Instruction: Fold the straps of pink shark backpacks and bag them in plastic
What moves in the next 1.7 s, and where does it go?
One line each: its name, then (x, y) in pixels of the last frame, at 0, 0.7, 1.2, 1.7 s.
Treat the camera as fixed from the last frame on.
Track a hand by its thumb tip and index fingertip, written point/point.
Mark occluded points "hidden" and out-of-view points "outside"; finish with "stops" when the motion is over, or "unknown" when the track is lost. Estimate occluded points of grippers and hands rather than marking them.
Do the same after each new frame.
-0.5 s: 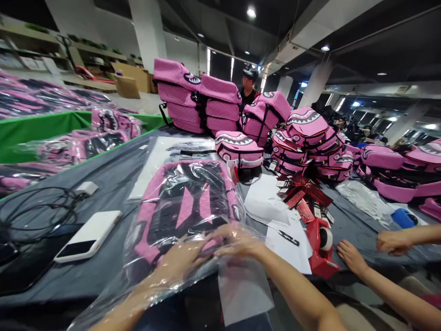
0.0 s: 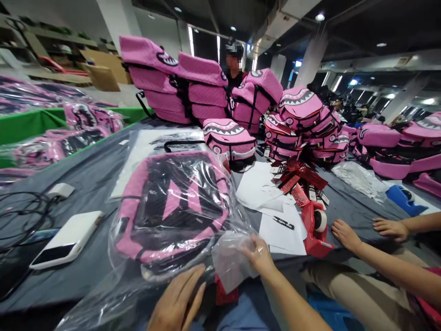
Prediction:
white tissue paper sheet: (232, 260) (238, 268) (234, 272) (246, 300)
left hand: (195, 287)/(204, 266) (229, 269)/(226, 274) (216, 280)/(228, 270) (231, 286)/(249, 278)
right hand: (238, 248)/(243, 243) (239, 295)/(239, 265) (244, 306)/(239, 269) (262, 294)/(259, 281)

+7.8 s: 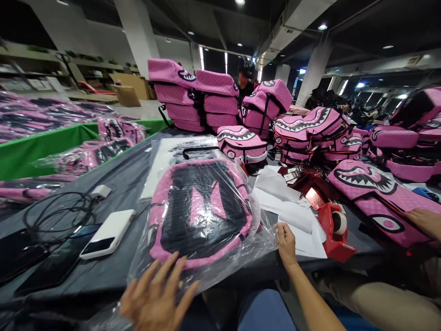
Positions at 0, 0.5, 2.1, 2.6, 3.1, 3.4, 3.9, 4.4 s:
left hand: (187, 285)/(180, 260) (199, 272)/(199, 273) unknown
right hand: (280, 225)/(276, 231) (281, 225)/(275, 230) (350, 239)/(349, 247) (348, 238)/(352, 247) (305, 247)/(305, 263) (222, 255)/(235, 245) (231, 245)/(228, 232) (234, 270)/(221, 246)

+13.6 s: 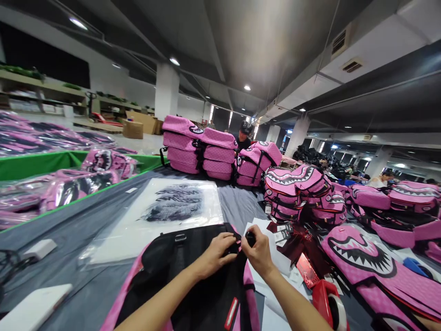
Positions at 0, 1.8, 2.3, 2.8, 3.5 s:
pink shark backpack: (186, 285) (197, 272) (227, 247) (191, 288) (184, 280)
right hand: (238, 240)/(240, 241) (215, 252)/(213, 230) (206, 255)/(209, 240) (211, 259)/(210, 251) (218, 242)/(216, 228)

